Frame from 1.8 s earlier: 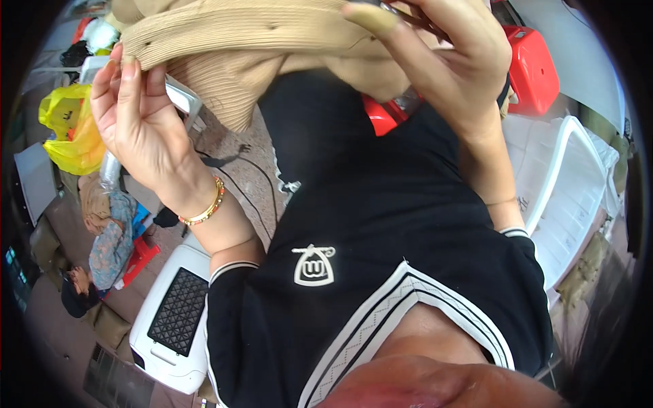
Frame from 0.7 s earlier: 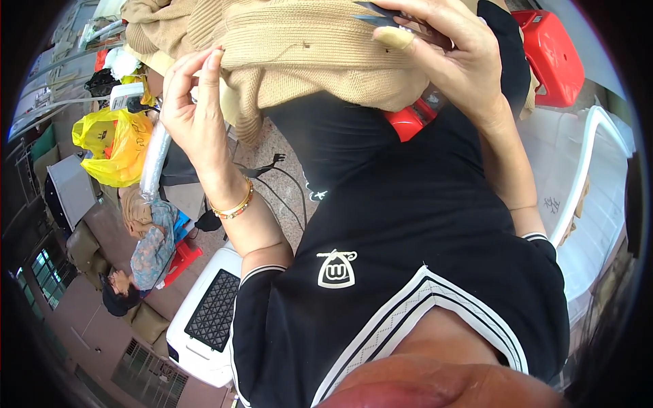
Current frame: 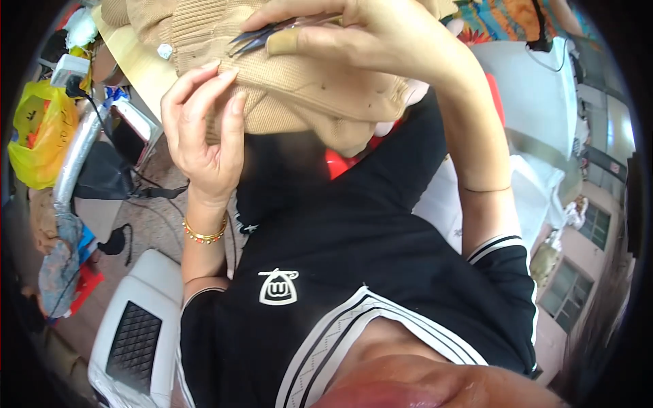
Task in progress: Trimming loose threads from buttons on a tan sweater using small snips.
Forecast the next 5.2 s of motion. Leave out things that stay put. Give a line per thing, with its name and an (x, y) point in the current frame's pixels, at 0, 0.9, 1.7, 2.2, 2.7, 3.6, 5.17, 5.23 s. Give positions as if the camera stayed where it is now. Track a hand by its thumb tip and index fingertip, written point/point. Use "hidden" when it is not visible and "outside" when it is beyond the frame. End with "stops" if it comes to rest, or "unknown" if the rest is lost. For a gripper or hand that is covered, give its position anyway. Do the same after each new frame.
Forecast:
small metal thread snips: (267, 34) (264, 35) (292, 53) (309, 66) (305, 62) hidden hidden hidden
tan knit sweater: (286, 76) (291, 79) (283, 87) (254, 87) (251, 89) (290, 78) (510, 203) (530, 184)
left hand: (238, 95)/(227, 72) (254, 96)/(243, 71) (191, 51)/(194, 31) (198, 59)/(206, 38) (199, 58)/(207, 37) (129, 67)/(129, 50) (433, 63)/(458, 20) (441, 70)/(458, 50)
right hand: (280, 40)/(242, 16) (282, 34)/(260, 24) (372, 65)/(366, 20) (338, 75)/(325, 47) (332, 76)/(320, 52) (415, 92)/(423, 62) (597, 236)/(605, 222) (592, 232)/(600, 215)

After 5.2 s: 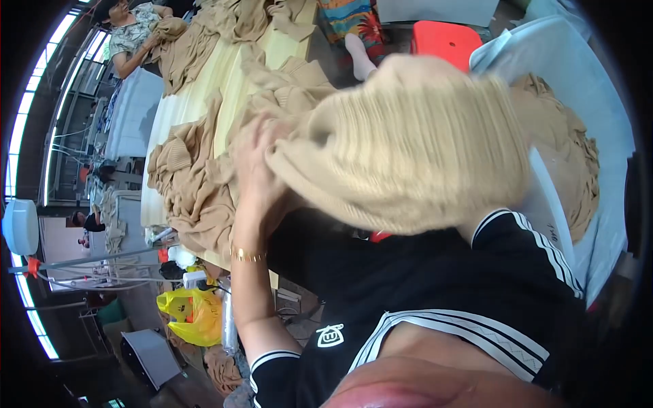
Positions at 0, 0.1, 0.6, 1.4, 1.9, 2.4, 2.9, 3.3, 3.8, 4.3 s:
small metal thread snips: hidden hidden (551, 124) hidden hidden (512, 19) (440, 46) (338, 144) (362, 146) (356, 141)
tan knit sweater: (398, 158) (396, 120) (443, 186) (469, 164) (560, 152) (303, 92) hidden hidden hidden hidden
tan knit sweater with buttons: (278, 94) (278, 94) (330, 117) (231, 206) (236, 202) (236, 202) (262, 190) (259, 198) (238, 204) (245, 202)
left hand: (297, 157)/(275, 123) (302, 154)/(296, 131) (319, 145)/(314, 114) (139, 234)/(131, 233) (482, 218)/(501, 143) (198, 29)/(198, 25) (203, 132)/(183, 107) (204, 233)/(198, 230) (186, 199)/(176, 198) (219, 233)/(207, 226)
right hand: (398, 53)/(344, 59) (403, 57)/(352, 62) (434, 113)/(408, 115) (462, 96)/(449, 97) outside (485, 19)/(476, 16) (423, 57)/(428, 66) (332, 153)/(329, 157) (355, 156)/(355, 164) (349, 151)/(346, 156)

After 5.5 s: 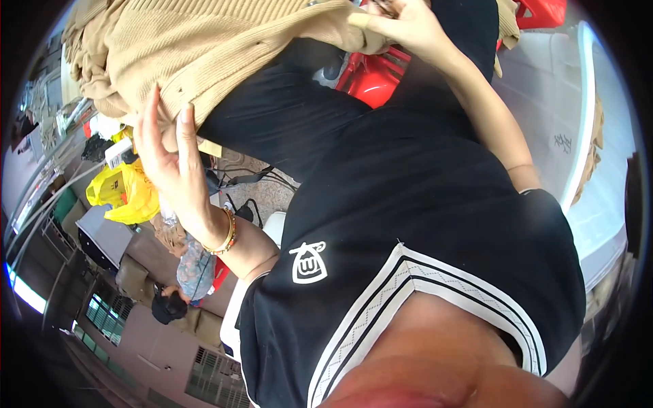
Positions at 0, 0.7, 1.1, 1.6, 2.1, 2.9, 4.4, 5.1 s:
small metal thread snips: (384, 7) (338, 45) (376, 28) (320, 11) (341, 9) (285, 18) (291, 22) (280, 36)
tan knit sweater with buttons: (194, 51) (189, 55) (188, 48) (179, 32) (172, 26) (156, 26) (172, 64) (173, 65)
left hand: (182, 110)/(155, 93) (164, 155)/(161, 152) (187, 128)/(176, 123) (276, 59)/(267, 36) (280, 33)/(276, 22) (237, 23)/(239, 21) (208, 94)/(181, 83) (217, 88)/(206, 72)
right hand: (352, 19)/outside (327, 25)/(318, 14) (337, 38)/(334, 26) (300, 44)/(308, 40) (316, 35)/(315, 40) (309, 24)/outside (284, 44)/(257, 4) (274, 49)/(242, 25)

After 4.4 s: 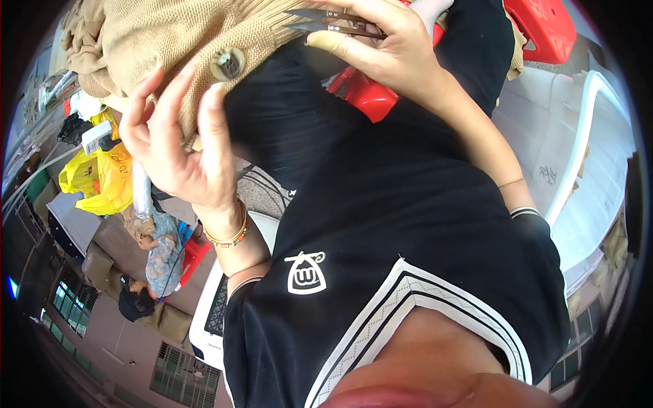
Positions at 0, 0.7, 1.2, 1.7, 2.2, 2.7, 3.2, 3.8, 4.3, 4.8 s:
small metal thread snips: (332, 22) (315, 34) (271, 72) (291, 41) (297, 18) (303, 1) (316, 15) (324, 12) (330, 10) outside
tan knit sweater with buttons: (173, 43) (173, 47) (174, 54) (173, 61) (180, 53) (177, 31) (160, 44) (162, 63) (156, 55) (177, 67)
left hand: (217, 84)/(189, 66) (227, 78)/(220, 58) (211, 92)/(188, 83) (179, 105)/(157, 99) (159, 119)/(143, 112) (141, 114)/(121, 112) (230, 74)/(207, 47) (227, 100)/(197, 84) (225, 67)/(213, 41) (223, 71)/(186, 42)
right hand: (317, 44)/outside (302, 47)/(278, 12) (295, 86)/(256, 40) (277, 50)/(253, 2) outside (269, 36)/(262, 37) (274, 50)/(247, 49) (312, 20)/(294, 15) (279, 50)/(258, 46) (281, 27)/outside

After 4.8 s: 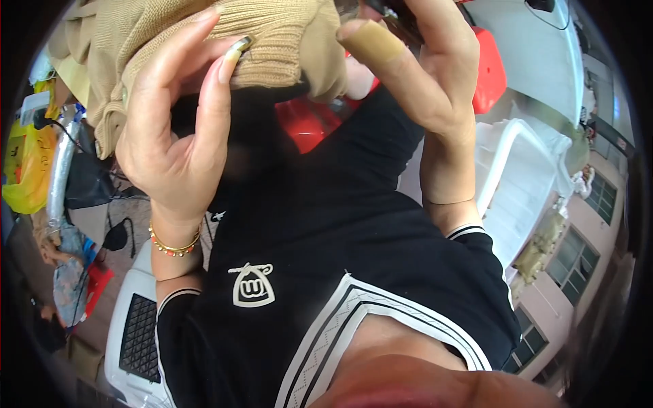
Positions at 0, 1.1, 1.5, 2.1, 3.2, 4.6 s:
small metal thread snips: (386, 12) (293, 45) (289, 47) (294, 43) (268, 82) (292, 64)
tan knit sweater with buttons: (173, 36) (151, 52) (152, 50) (164, 35) (144, 67) (184, 5)
left hand: (214, 60)/(199, 12) (225, 69)/(222, 24) (233, 66)/(226, 30) (230, 68)/(217, 37) (161, 101)/(148, 72) (197, 83)/(188, 57)
right hand: (324, 37)/outside (317, 53)/(281, 16) (309, 49)/(275, 20) (316, 45)/(294, 11) (274, 107)/(262, 45) (308, 91)/(311, 36)

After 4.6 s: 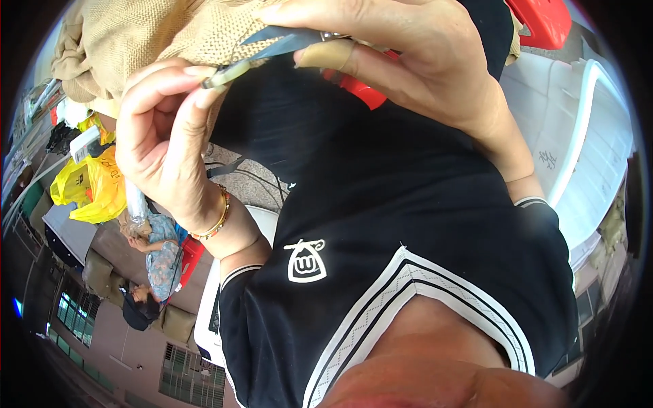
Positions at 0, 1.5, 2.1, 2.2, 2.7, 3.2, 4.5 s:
small metal thread snips: (284, 42) (289, 43) (293, 35) (293, 38) (282, 43) (274, 49) (279, 62)
tan knit sweater with buttons: (153, 36) (156, 31) (149, 37) (149, 36) (150, 34) (143, 44) (197, 105)
right hand: (322, 62)/(287, 5) (313, 54)/(274, 6) (328, 56)/outside (326, 58)/outside (319, 60)/outside (300, 46)/(257, 20) (281, 77)/(272, 42)

